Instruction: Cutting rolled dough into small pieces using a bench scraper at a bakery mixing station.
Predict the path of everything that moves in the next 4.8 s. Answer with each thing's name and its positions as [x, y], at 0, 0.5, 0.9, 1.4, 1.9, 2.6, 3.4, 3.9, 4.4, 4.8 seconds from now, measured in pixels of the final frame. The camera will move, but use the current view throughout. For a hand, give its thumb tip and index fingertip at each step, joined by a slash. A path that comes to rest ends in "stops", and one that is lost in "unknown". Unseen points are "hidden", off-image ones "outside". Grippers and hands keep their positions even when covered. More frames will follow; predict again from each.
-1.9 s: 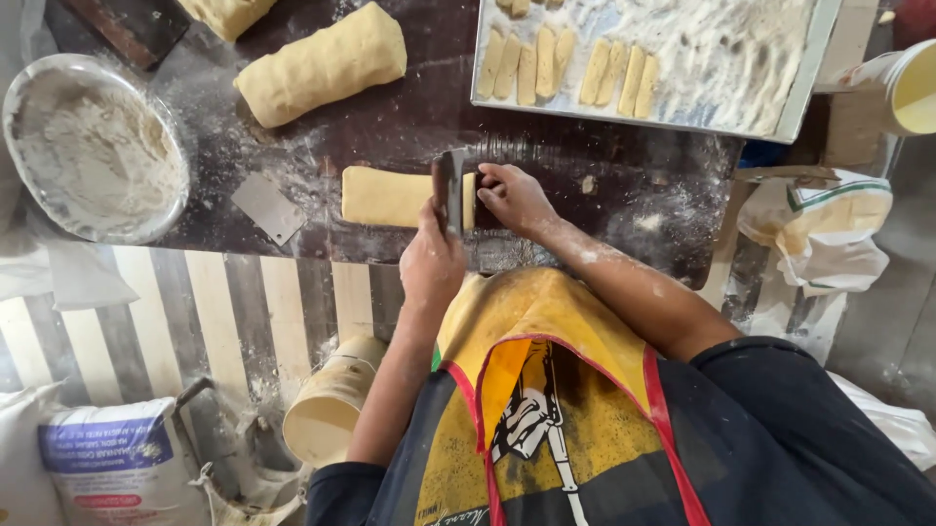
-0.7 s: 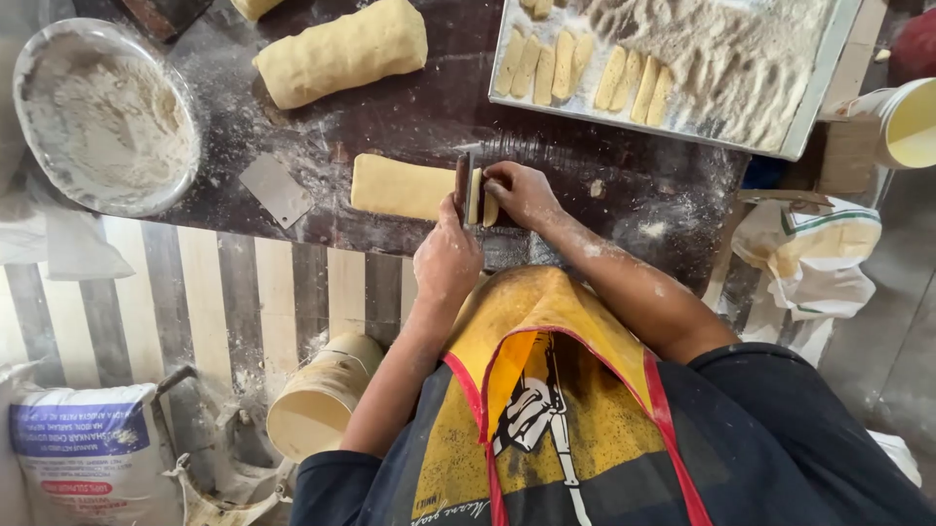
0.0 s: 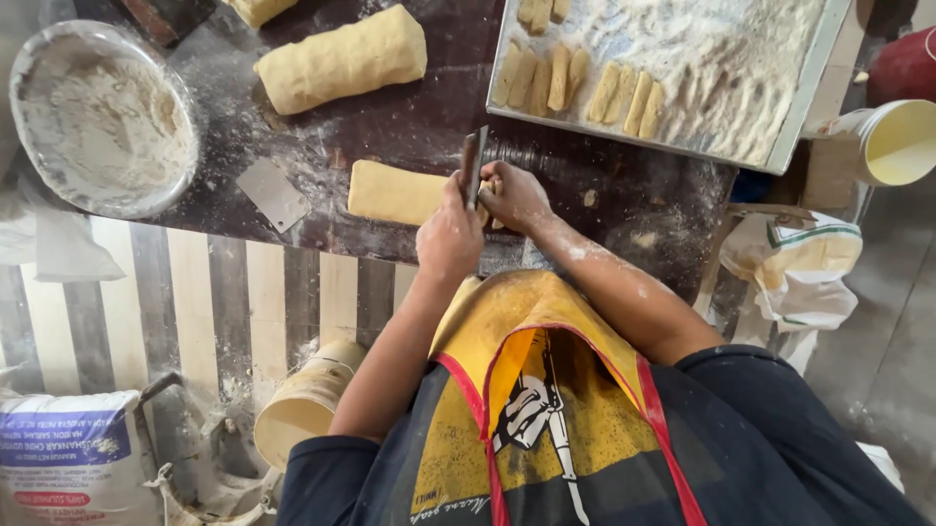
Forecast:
bench scraper with wooden handle: [472, 165] [449, 199] [457, 209] [455, 192] [463, 166] [452, 194] [451, 177] [445, 202] [466, 216] [435, 196]
bunch of cut dough strips: [493, 205] [516, 187] [592, 4] hidden hidden [594, 17] stops
bunch of cut dough strips: hidden hidden hidden hidden hidden [483, 215] [481, 210] [528, 188] [633, 27] [633, 27]
left hand: [471, 209]/[452, 175] [449, 237]/[431, 206] [456, 243]/[438, 210] [455, 229]/[435, 195] [470, 196]/[449, 177] [453, 237]/[433, 202] [452, 214]/[432, 185] [444, 238]/[425, 203] [465, 248]/[448, 215] [436, 235]/[412, 198]
right hand: [479, 190]/[488, 180] [510, 189]/[509, 173] [570, 42]/[571, 38] [481, 198]/[484, 176] [472, 191]/[476, 182] [477, 192]/[479, 180] [479, 197]/[471, 185] [527, 183]/[525, 173] [592, 74]/[592, 59] [475, 200]/[475, 178]

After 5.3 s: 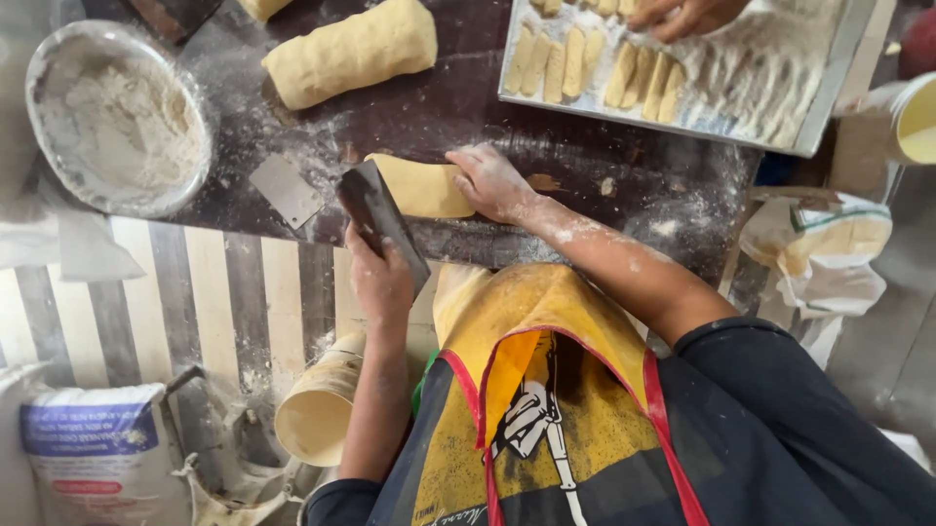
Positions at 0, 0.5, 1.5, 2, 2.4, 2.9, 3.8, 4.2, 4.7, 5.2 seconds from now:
bench scraper with wooden handle: [382, 222] [379, 246] [363, 221] [426, 212] [465, 185] [472, 116] [455, 187] [463, 136] [418, 201] [441, 215]
flat rectangular dough slab: [421, 187] [416, 175] [426, 177] [394, 192] stops
bunch of cut dough strips: hidden hidden hidden hidden hidden hidden [477, 214] [478, 207] [474, 200] outside
left hand: [386, 242]/[353, 215] [384, 267]/[354, 248] [370, 255]/[335, 228] [423, 238]/[403, 212] [462, 227]/[448, 190] [472, 156]/[455, 120] [455, 226]/[434, 190] [461, 177]/[439, 138] [422, 233]/[400, 203] [441, 248]/[419, 216]
right hand: [459, 175]/[454, 147] [408, 211]/[400, 153] [400, 225]/[395, 168] [481, 177]/[482, 153] [475, 183]/[477, 167] [473, 183]/[479, 165] [465, 181]/[469, 158] [464, 173]/[471, 163] [471, 187]/[467, 170] outside

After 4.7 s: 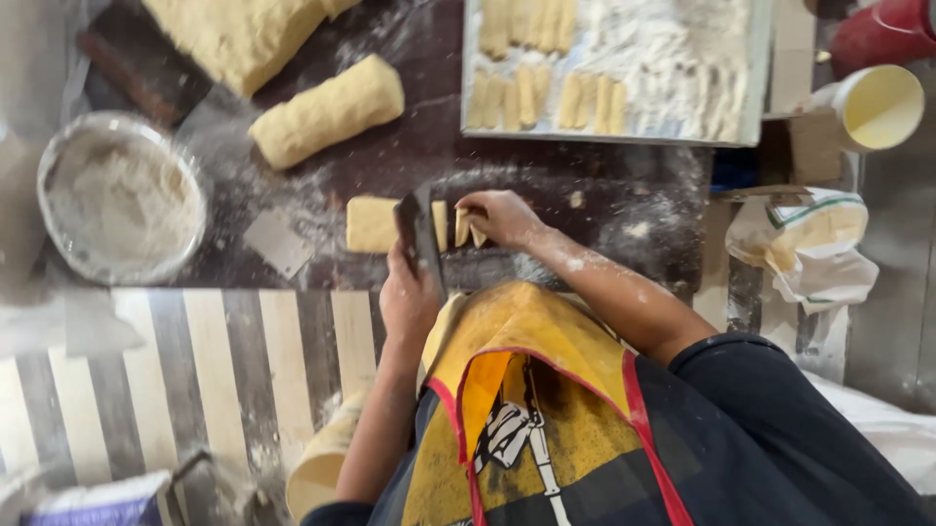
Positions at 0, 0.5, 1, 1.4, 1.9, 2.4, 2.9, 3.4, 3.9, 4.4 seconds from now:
bench scraper with wooden handle: [418, 234] [441, 244] [441, 263] [436, 212] [446, 181] [431, 198] [437, 219] [444, 179] [414, 231] [415, 235]
bunch of cut dough strips: [469, 226] [586, 27] [603, 31] [603, 31] [603, 31] [603, 31] [603, 31] [603, 31] [603, 31] hidden
bunch of cut dough strips: hidden hidden hidden hidden hidden [469, 230] [466, 238] [467, 224] [461, 227] [485, 213]
left hand: [424, 263]/[401, 237] [443, 275]/[420, 248] [449, 295]/[429, 279] [438, 252]/[415, 220] [454, 214]/[435, 200] [437, 241]/[412, 208] [440, 262]/[418, 234] [447, 226]/[424, 194] [420, 270]/[395, 244] [421, 269]/[398, 242]
right hand: [467, 216]/[461, 202] [578, 35]/[576, 20] [482, 200]/[477, 183] [464, 216]/[464, 194] [456, 214]/[458, 199] [465, 201]/[463, 199] [449, 213]/[451, 195] [452, 210]/[459, 200] [460, 211]/[459, 204] [488, 218]/[484, 207]

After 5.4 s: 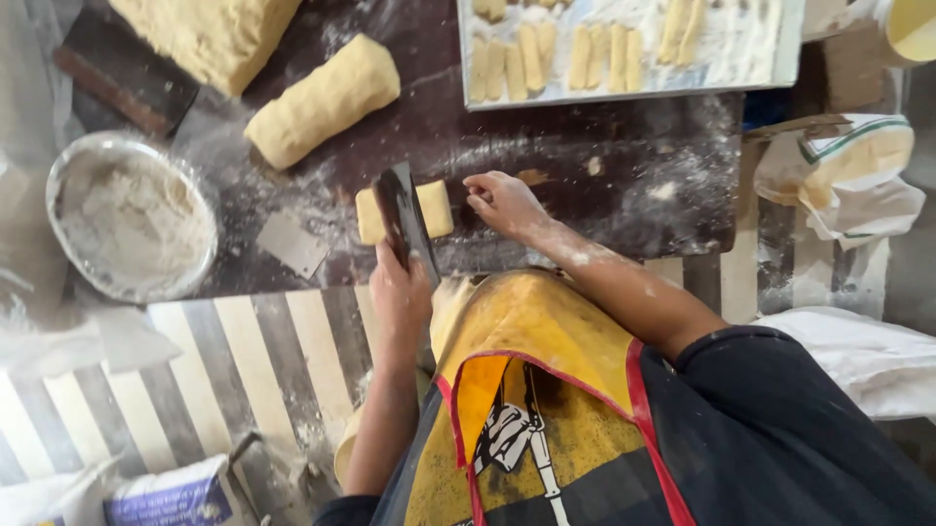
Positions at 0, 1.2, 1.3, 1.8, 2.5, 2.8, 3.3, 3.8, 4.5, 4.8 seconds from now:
bench scraper with wooden handle: [405, 219] [409, 176] [408, 194] [423, 196] [392, 200] [398, 221] [403, 224] [421, 226] [407, 210] [421, 208]
bunch of cut dough strips: hidden [448, 219] [447, 221] [447, 229] [433, 218] [437, 223] [456, 219] outside outside outside
left hand: [416, 255]/[400, 241] [424, 223]/[393, 192] [421, 238]/[391, 210] [434, 234]/[415, 213] [409, 245]/[382, 222] [414, 258]/[386, 236] [411, 260]/[385, 234] [427, 262]/[403, 236] [418, 249]/[390, 224] [433, 248]/[406, 224]
right hand: [470, 198]/[467, 181] [449, 181]/[450, 178] [447, 193]/[451, 187] [439, 195]/[442, 182] [431, 200]/[444, 184] [444, 197]/[441, 178] [459, 209]/[452, 195] outside [442, 202]/[440, 177] [435, 201]/[432, 182]

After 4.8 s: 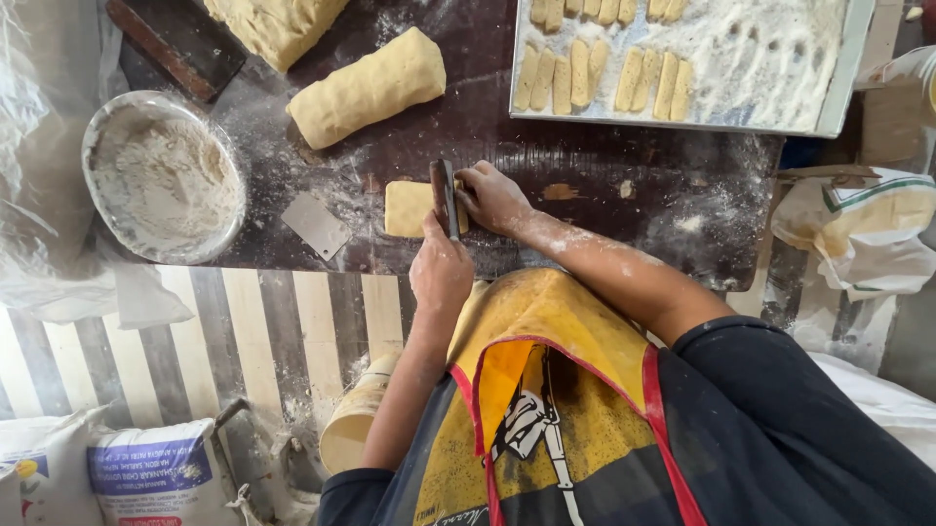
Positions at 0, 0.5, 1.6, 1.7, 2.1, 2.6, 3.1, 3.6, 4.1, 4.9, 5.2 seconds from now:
bench scraper with wooden handle: [445, 199] [451, 143] [433, 139] [436, 136] [419, 186] [437, 221] [447, 223] [429, 209] [444, 196] [431, 199] [438, 202]
bunch of cut dough strips: hidden [477, 205] [473, 229] [472, 228] [463, 208] [556, 148] [668, 0] stops
left hand: [451, 239]/[428, 212] [459, 191]/[435, 159] [446, 183]/[420, 159] [445, 180]/[417, 152] [430, 227]/[408, 206] [443, 257]/[423, 227] [453, 259]/[429, 230] [432, 244]/[408, 219] [453, 238]/[426, 206] [443, 241]/[417, 214] [449, 244]/[420, 217]
right hand: [458, 194]/[458, 175] [475, 169]/[480, 167] [460, 195]/[462, 177] [454, 191]/[462, 180] [471, 189]/[465, 178] [556, 140]/[558, 129] [568, 77]/[560, 68] [473, 181]/[468, 162] [457, 192]/[454, 178] [466, 198]/[467, 186] [453, 190]/[452, 170]

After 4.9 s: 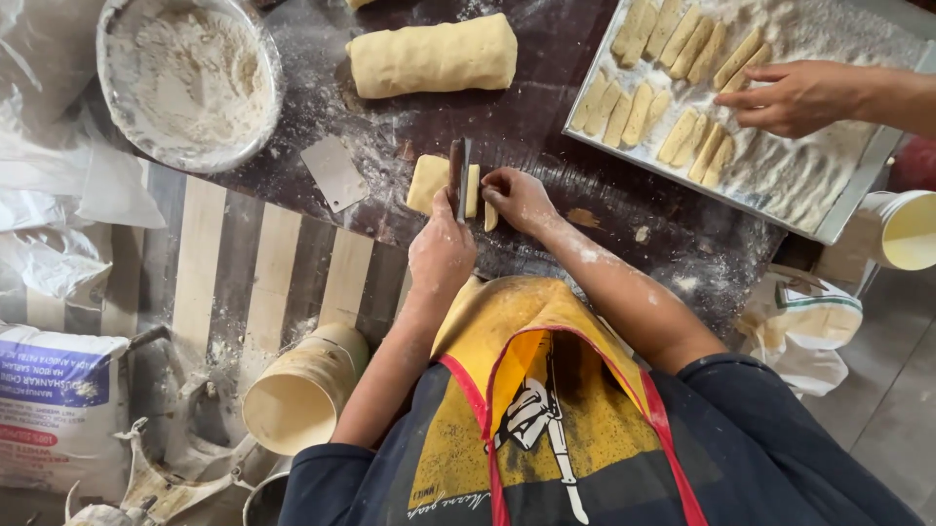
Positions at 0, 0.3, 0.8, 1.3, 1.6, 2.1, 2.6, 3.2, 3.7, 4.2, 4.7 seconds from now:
bench scraper with wooden handle: [459, 178] [464, 183] [487, 141] [466, 196] [445, 208] [475, 212] [418, 211] [411, 164] [425, 159] [369, 200] [406, 222]
flat rectangular dough slab: [430, 186] [430, 186] [430, 186] [430, 186] [430, 186] [430, 186] [430, 186] [444, 179] [472, 179] [453, 177] [436, 194]
bunch of cut dough strips: [490, 212] [487, 211] [493, 209] [498, 208] [519, 200] [695, 12] [691, 40] stops
left hand: [458, 223]/[440, 189] [463, 227]/[441, 193] [480, 192]/[462, 161] [456, 238]/[447, 208] [445, 242]/[429, 211] [468, 247]/[452, 214] [415, 243]/[395, 216] [410, 201]/[395, 170] [414, 205]/[403, 164] [376, 229]/[350, 200] [413, 235]/[384, 228]
right hand: [485, 190]/[488, 179] [475, 178]/[479, 160] [491, 184]/[496, 169] [506, 193]/[507, 178] [519, 200]/[522, 181] [672, 31]/[679, 12] [488, 180]/[487, 161] [433, 154]/[443, 149] [447, 203]/[463, 155] [480, 149]/[477, 130] [429, 176]/[419, 134]

